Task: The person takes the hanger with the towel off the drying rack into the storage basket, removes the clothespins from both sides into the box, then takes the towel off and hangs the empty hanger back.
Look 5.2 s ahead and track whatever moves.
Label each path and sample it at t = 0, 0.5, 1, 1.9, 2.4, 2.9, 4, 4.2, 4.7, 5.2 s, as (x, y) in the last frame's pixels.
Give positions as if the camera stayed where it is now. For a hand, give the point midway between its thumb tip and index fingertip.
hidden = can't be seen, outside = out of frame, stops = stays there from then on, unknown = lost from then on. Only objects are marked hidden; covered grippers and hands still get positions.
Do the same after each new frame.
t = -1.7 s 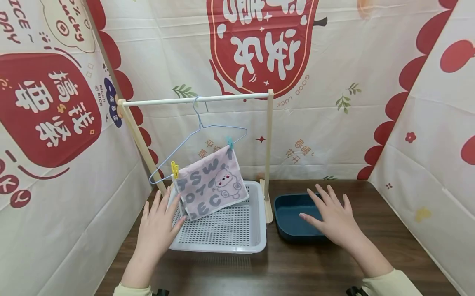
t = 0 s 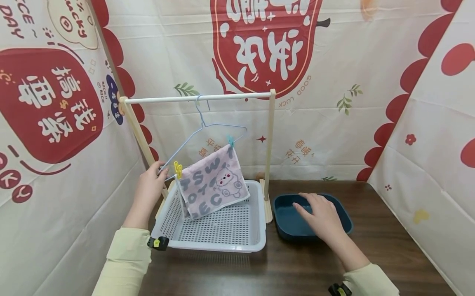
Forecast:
light blue wire hanger: (204, 127) (204, 128) (206, 122) (204, 107) (198, 114) (199, 128) (221, 149) (227, 153) (229, 158) (233, 164)
pink towel with gray letters: (213, 183) (212, 185) (214, 184) (216, 171) (213, 179) (211, 194) (223, 213) (225, 215) (226, 217) (229, 220)
turquoise clothespin: (232, 141) (233, 145) (239, 142) (242, 126) (240, 132) (241, 148) (264, 173) (268, 178) (269, 183) (274, 191)
yellow clothespin: (178, 169) (177, 170) (180, 167) (178, 157) (173, 164) (169, 180) (179, 200) (182, 202) (184, 206) (188, 210)
left hand: (176, 165) (175, 167) (176, 163) (172, 153) (168, 159) (162, 173) (173, 192) (177, 194) (179, 198) (183, 202)
right hand: (303, 199) (301, 195) (294, 190) (289, 186) (291, 180) (291, 184) (281, 176) (281, 175) (277, 179) (279, 183)

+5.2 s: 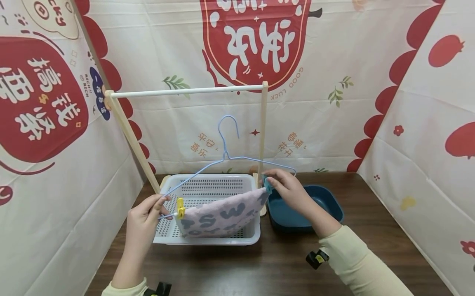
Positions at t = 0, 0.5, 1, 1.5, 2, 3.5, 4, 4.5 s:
light blue wire hanger: (226, 160) (226, 161) (228, 161) (211, 154) (212, 152) (220, 154) stops
turquoise clothespin: (268, 185) (267, 186) (271, 184) (281, 184) (289, 190) (292, 202) (289, 205) (286, 209)
yellow clothespin: (181, 207) (181, 209) (182, 210) (171, 209) (174, 207) (182, 207) stops
left hand: (175, 199) (175, 200) (176, 200) (166, 200) (167, 200) (177, 198) stops
right hand: (273, 177) (273, 177) (280, 174) (292, 174) (299, 180) (297, 199) unknown

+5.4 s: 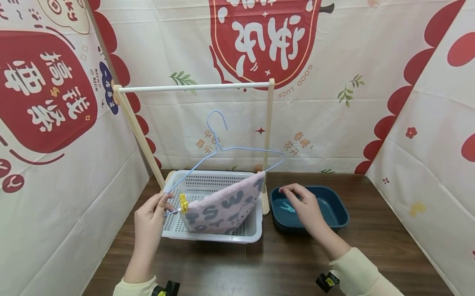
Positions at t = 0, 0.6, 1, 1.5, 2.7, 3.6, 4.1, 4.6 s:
light blue wire hanger: (219, 150) (227, 153) (231, 155) (234, 156) (242, 161) (244, 162) (243, 163) (238, 162)
pink towel with gray letters: (225, 207) (229, 211) (228, 214) (224, 217) (231, 219) stops
yellow clothespin: (183, 203) (190, 204) (192, 206) (195, 206) (199, 208) (204, 209) (208, 205) (228, 197)
left hand: (178, 196) (184, 197) (186, 198) (190, 198) (194, 201) (198, 201) (198, 202) (194, 202)
right hand: (290, 190) (266, 196) (245, 201) (222, 207) (206, 206) (213, 203) (220, 197) (241, 191)

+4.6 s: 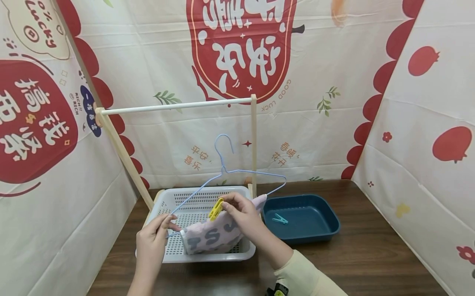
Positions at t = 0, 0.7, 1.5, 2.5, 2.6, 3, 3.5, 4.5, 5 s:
light blue wire hanger: (224, 173) (218, 171) (212, 168) (207, 167) (207, 168) (207, 167) (207, 167) (204, 162) (199, 160)
pink towel with gray letters: (219, 232) (217, 230) (215, 225) (213, 225) (213, 225) (213, 224) (213, 225) (211, 221) (210, 219)
yellow clothespin: (216, 209) (246, 202) (265, 200) (282, 205) (283, 203) (288, 210) (292, 218) (293, 224) (293, 224)
left hand: (181, 217) (176, 217) (170, 217) (166, 218) (166, 217) (166, 217) (166, 217) (162, 213) (159, 215)
right hand: (228, 202) (257, 194) (277, 196) (290, 201) (290, 203) (294, 210) (298, 219) (295, 208) (274, 202)

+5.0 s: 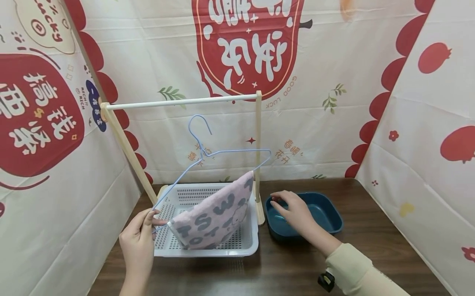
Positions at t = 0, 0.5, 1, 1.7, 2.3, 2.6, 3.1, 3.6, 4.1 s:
light blue wire hanger: (204, 157) (206, 157) (204, 157) (203, 160) (191, 156) (185, 157) (182, 157) (181, 154) (177, 153)
pink towel with gray letters: (215, 216) (216, 216) (217, 216) (218, 219) (220, 214) (228, 207) (225, 208) (216, 206) (214, 204)
left hand: (163, 211) (164, 211) (163, 212) (161, 214) (159, 211) (156, 213) (152, 213) (150, 212) (147, 211)
right hand: (278, 200) (266, 190) (260, 187) (261, 193) (263, 191) (271, 183) (267, 180) (234, 196) (235, 201)

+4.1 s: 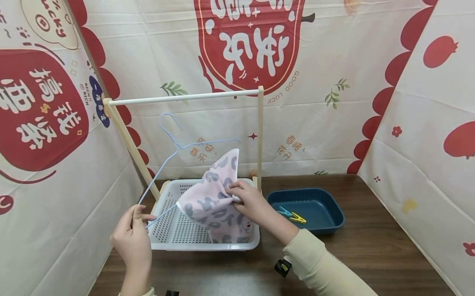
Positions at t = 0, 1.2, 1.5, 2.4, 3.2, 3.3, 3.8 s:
light blue wire hanger: (179, 149) (152, 137) (164, 137) (195, 114) (203, 125) (202, 125) hidden
pink towel with gray letters: (216, 200) (212, 220) stops
left hand: (149, 206) (132, 201) (144, 199) (174, 165) (179, 169) (179, 170) unknown
right hand: (237, 196) (239, 200) (244, 199) (273, 194) (277, 199) (277, 199) unknown

